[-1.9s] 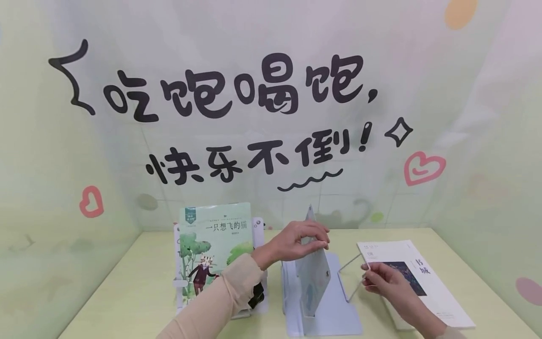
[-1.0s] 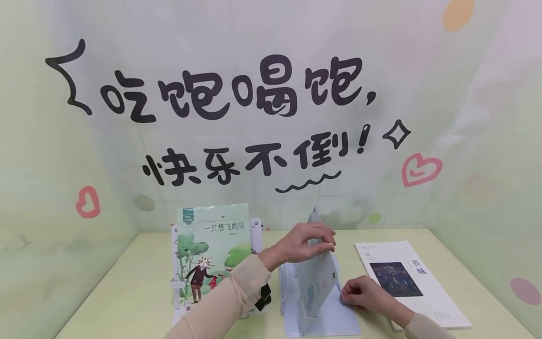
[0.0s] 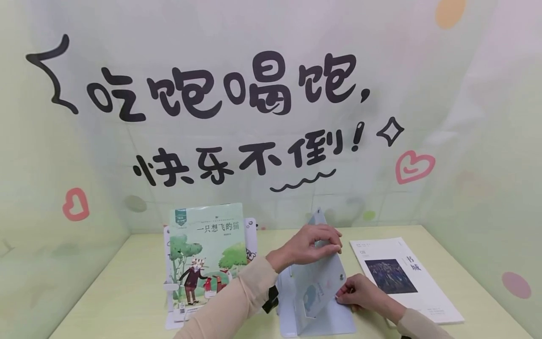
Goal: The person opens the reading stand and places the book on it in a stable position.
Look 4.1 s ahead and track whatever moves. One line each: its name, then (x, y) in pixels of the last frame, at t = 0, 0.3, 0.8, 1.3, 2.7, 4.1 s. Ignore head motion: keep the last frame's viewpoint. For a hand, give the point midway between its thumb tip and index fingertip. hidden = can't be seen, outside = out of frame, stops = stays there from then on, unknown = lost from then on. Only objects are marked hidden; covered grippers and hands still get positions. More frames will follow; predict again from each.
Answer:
light blue folding reading stand: (317, 282) (314, 287) (323, 298) (320, 295) (313, 263) (306, 258)
left hand: (331, 250) (331, 252) (336, 255) (327, 227) (278, 229) (269, 249)
right hand: (330, 299) (330, 299) (329, 299) (335, 307) (348, 275) (344, 245)

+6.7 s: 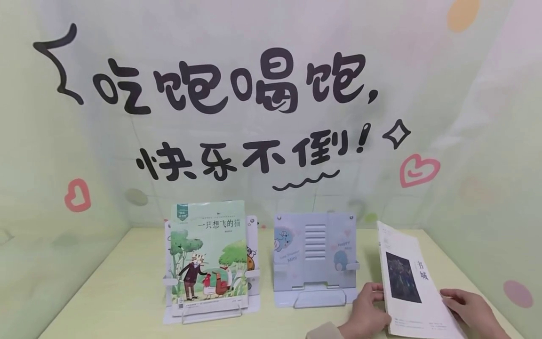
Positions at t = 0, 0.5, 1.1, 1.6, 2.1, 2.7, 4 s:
white book with dark cover picture: (412, 281) (419, 274) (363, 230) (328, 212) (321, 224) (317, 237) (317, 247)
left hand: (379, 306) (378, 299) (321, 255) (286, 232) (279, 241) (277, 251) (276, 254)
right hand: (432, 296) (441, 293) (385, 247) (351, 228) (343, 238) (343, 249) (342, 260)

